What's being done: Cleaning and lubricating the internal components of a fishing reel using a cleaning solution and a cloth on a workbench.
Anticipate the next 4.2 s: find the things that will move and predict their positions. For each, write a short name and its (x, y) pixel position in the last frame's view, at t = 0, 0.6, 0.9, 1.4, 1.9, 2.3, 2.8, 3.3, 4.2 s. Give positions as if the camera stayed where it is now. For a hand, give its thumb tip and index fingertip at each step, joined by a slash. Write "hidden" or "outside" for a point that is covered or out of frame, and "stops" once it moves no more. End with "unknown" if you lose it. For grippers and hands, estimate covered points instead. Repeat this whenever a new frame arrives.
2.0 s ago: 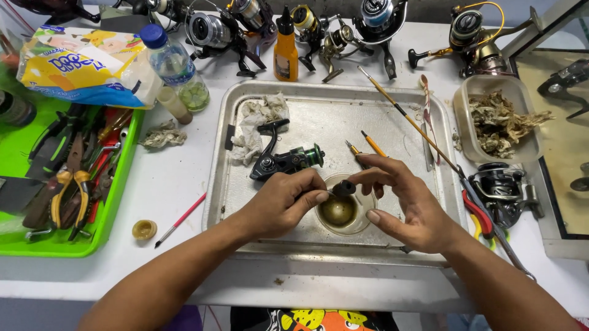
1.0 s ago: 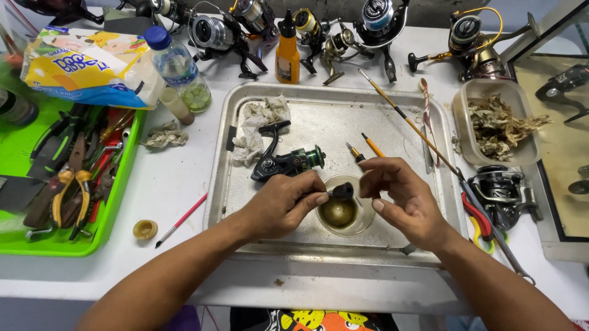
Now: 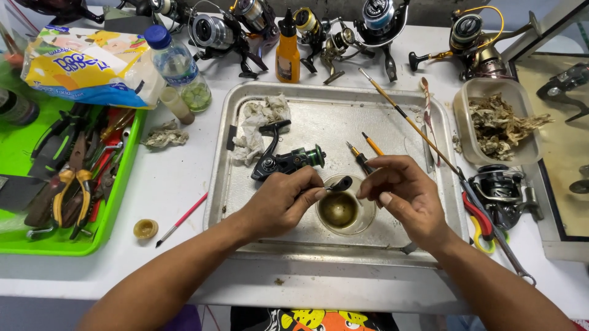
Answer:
right hand: (383, 198)/(370, 161) (377, 200)/(362, 163) (373, 204)/(360, 162) (373, 210)/(356, 163) (380, 201)/(369, 167) (375, 207)/(360, 167) stops

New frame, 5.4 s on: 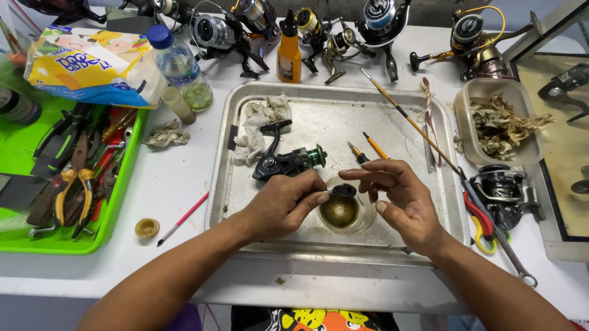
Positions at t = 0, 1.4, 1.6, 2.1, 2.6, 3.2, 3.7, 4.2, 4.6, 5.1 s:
reel handle with black knob: (341, 191) (341, 187) (340, 185) (338, 181) (337, 179) (339, 184) (340, 185) (342, 189) (346, 198) (345, 195)
right hand: (376, 205)/(365, 165) (378, 202)/(367, 171) (377, 203)/(366, 172) (377, 199)/(365, 177) (375, 209)/(361, 190) (376, 201)/(362, 183) (380, 199)/(371, 181) (374, 207)/(360, 180) (375, 215)/(360, 179) (379, 200)/(370, 174)

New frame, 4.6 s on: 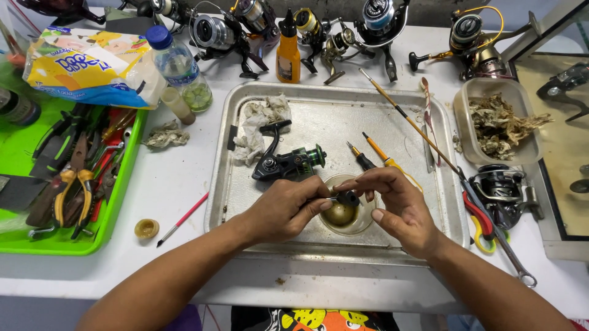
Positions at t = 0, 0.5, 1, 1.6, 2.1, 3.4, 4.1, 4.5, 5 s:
reel handle with black knob: (345, 198) (344, 195) (347, 202) (344, 196) (344, 196) (346, 199) (344, 193) (338, 179) (341, 188)
left hand: (328, 200)/(330, 201) (328, 197)/(327, 199) (330, 204)/(331, 206) (328, 198)/(327, 200) (327, 199)/(327, 201) (329, 201)/(329, 202) (327, 194)/(328, 197) (323, 185)/(323, 187) (326, 190)/(326, 192)
right hand: (374, 215)/(359, 179) (378, 200)/(369, 174) (372, 218)/(357, 179) (375, 201)/(368, 174) (384, 196)/(377, 173) (370, 212)/(356, 172) (375, 201)/(364, 175) (374, 201)/(367, 171) (374, 200)/(362, 181)

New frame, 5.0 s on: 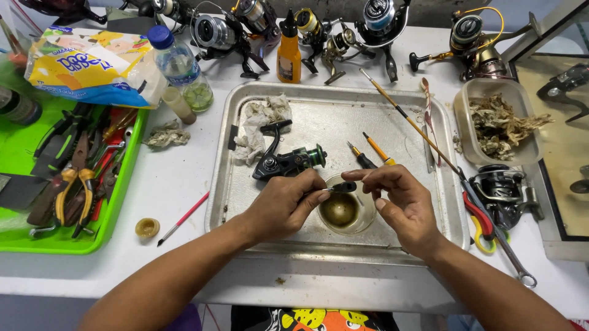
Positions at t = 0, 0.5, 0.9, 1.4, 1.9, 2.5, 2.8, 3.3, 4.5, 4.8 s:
reel handle with black knob: (341, 188) (341, 187) (342, 190) (343, 192) (344, 193) stops
left hand: (326, 190)/(326, 192) (325, 190)/(325, 193) (326, 193)/(326, 195) (326, 195)/(325, 197) stops
right hand: (374, 200)/(362, 181) (374, 201)/(368, 188) (374, 203)/(364, 179) (375, 203)/(370, 182) (372, 208)/(362, 178) (383, 199)/(378, 173) (372, 210)/(363, 177) (385, 198)/(379, 173) (374, 211)/(363, 182) (377, 206)/(367, 177)

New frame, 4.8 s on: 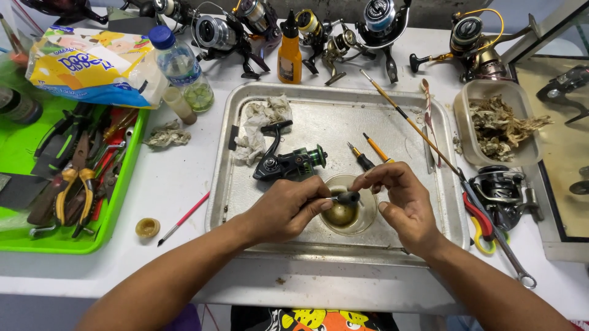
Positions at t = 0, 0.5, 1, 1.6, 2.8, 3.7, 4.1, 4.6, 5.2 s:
right hand: (378, 207)/(367, 178) (376, 209)/(364, 177) (374, 209)/(362, 178) (376, 209)/(365, 176) (371, 219)/(356, 179) (372, 215)/(359, 175) (379, 200)/(374, 173) (372, 221)/(357, 178) (372, 214)/(361, 172)

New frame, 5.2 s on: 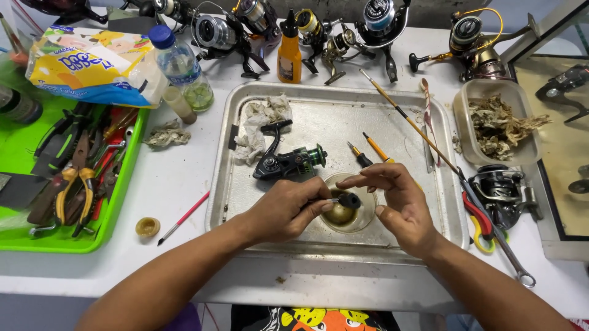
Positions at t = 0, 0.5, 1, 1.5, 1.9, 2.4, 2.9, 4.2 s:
reel handle with black knob: (347, 200) (346, 200) (346, 200) (346, 200) (347, 201) (346, 201) (326, 165) (326, 163)
crumpled stained white tissue: (268, 110) (268, 110) (268, 110) (268, 110) (268, 110) (268, 110) (268, 110) (335, 177)
left hand: (331, 203)/(331, 205) (329, 204)/(329, 206) (330, 201)/(330, 203) (330, 203)/(329, 206) (331, 202)/(330, 204) (330, 202)/(329, 205) (313, 177)/(314, 182) (316, 179)/(318, 188)
right hand: (372, 213)/(361, 172) (383, 202)/(378, 176) (373, 216)/(359, 173) (381, 196)/(378, 166) (373, 214)/(359, 172) (380, 198)/(373, 170) (370, 166)/(360, 152) (322, 193)/(324, 140)

